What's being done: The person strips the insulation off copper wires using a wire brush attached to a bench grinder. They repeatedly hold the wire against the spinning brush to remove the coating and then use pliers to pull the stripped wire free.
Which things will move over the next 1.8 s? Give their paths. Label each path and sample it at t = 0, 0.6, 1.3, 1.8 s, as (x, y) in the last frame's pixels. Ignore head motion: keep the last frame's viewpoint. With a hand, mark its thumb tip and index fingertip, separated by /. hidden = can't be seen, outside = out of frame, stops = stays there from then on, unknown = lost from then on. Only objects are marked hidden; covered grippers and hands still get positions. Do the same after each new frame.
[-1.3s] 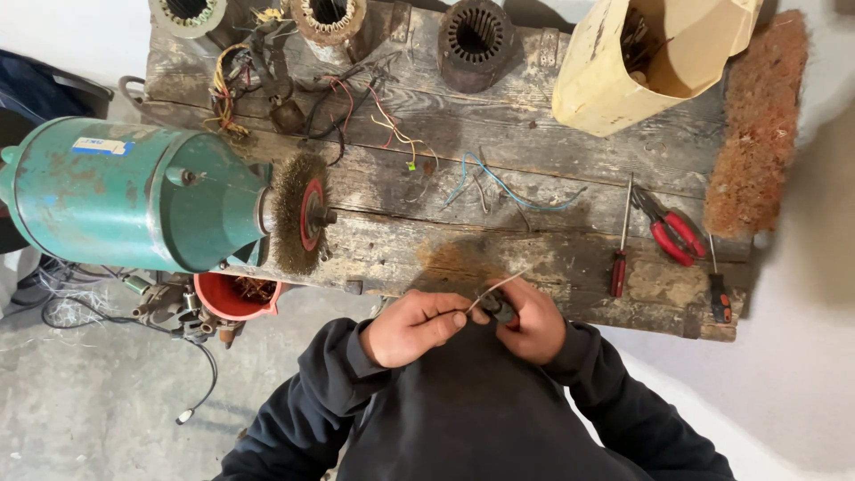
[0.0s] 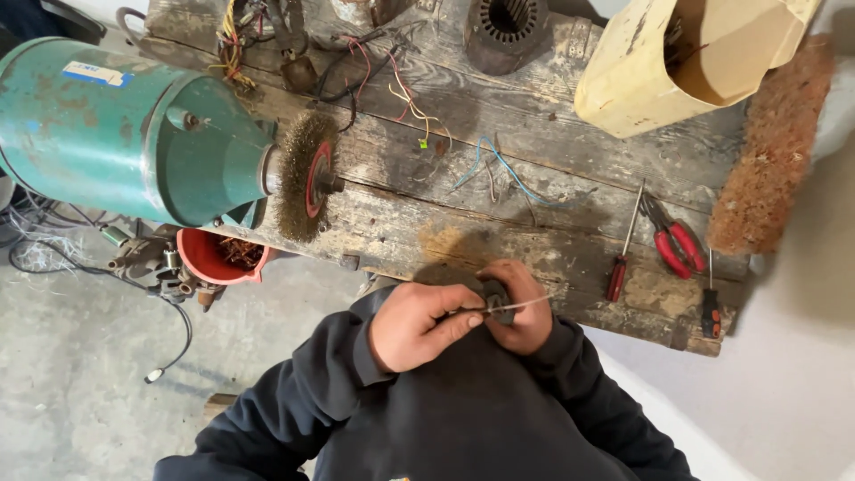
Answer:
thin pale insulated wire: (508, 307) (518, 323) (532, 334) (529, 331)
dark-handled cutting pliers: (497, 301) (501, 306) (507, 320) (508, 315)
left hand: (476, 322)/(481, 310) (482, 334)/(483, 328) (491, 342)/(495, 333) (489, 329)/(497, 343)
right hand: (483, 310)/(484, 273) (488, 301)/(495, 263) (493, 296)/(500, 279) (488, 302)/(504, 269)

